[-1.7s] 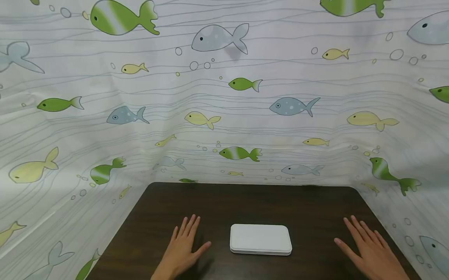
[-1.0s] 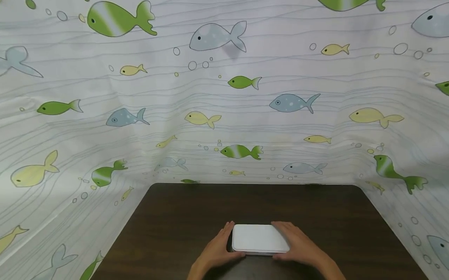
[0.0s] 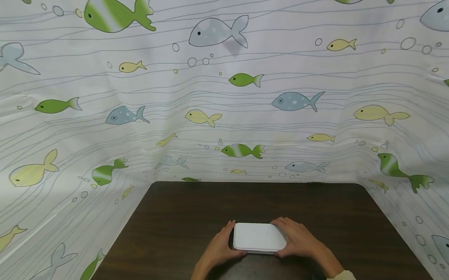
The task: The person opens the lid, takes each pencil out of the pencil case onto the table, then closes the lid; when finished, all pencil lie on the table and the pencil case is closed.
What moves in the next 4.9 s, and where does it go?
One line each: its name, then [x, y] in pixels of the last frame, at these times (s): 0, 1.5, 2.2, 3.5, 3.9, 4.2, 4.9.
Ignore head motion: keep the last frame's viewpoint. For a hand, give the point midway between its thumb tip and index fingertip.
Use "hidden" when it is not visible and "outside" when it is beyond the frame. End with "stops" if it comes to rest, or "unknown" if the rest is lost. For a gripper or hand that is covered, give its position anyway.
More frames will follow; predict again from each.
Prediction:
right hand: [269, 240] [278, 228] [274, 202] [265, 238] stops

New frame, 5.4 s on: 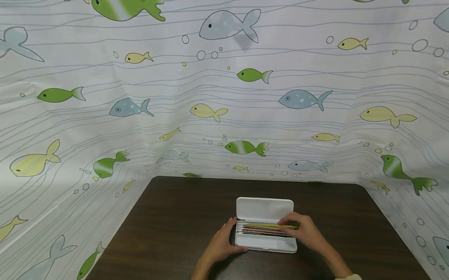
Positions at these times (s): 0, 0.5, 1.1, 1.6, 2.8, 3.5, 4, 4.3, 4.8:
yellow pencil: [269, 226] [330, 219] [343, 222] [343, 230] [339, 235] stops
right hand: [278, 229] [337, 223] [346, 224] [346, 233] [340, 233] [282, 223] [271, 223] [271, 226] [269, 231]

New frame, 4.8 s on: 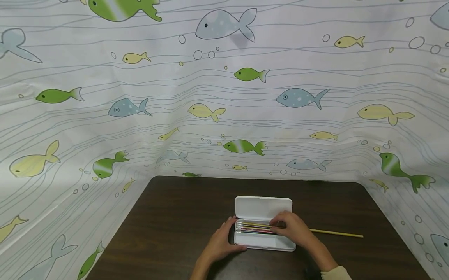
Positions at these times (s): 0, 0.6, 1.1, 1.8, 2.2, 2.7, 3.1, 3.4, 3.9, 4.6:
yellow pencil: hidden [263, 228] [263, 227] [278, 223] [323, 219] [331, 221] [332, 231] [334, 237] stops
right hand: [268, 230] [267, 231] [268, 231] [290, 227] [331, 225] [341, 226] [341, 235] [342, 242] [341, 246] [341, 246]

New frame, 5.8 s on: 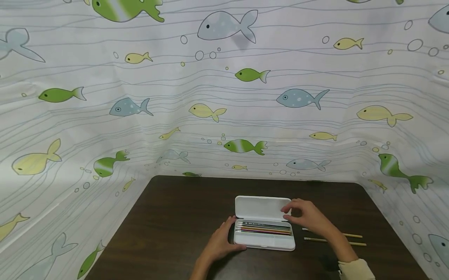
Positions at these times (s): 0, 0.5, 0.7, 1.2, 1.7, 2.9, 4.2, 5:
yellow pencil: [265, 229] [265, 229] [265, 229] [264, 228] [264, 227] [264, 226] [333, 225] [332, 232]
right hand: [281, 217] [263, 216] [264, 220] [266, 229] [266, 230] [265, 229] [340, 230] [335, 236]

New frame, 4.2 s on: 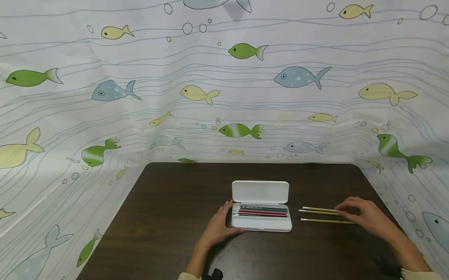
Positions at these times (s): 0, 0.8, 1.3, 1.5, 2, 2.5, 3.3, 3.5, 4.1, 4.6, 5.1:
right hand: [337, 214] [332, 219] [330, 222] [330, 222] [332, 218] [321, 207] [262, 209] [261, 208] [263, 215] stops

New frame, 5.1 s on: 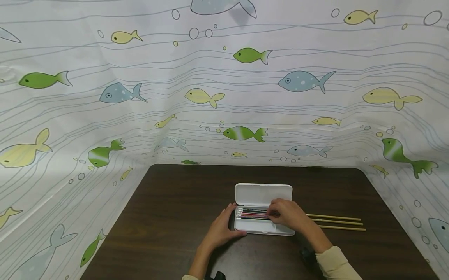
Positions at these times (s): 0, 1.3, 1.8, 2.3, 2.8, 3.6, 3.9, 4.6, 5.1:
red pencil: [264, 215] [297, 211] [328, 211] [338, 212] [338, 216] [337, 223] [336, 223] [331, 222] [331, 222]
right hand: [266, 220] [304, 216] [336, 217] [348, 218] [347, 221] [341, 228] [340, 228] [338, 221] [303, 209]

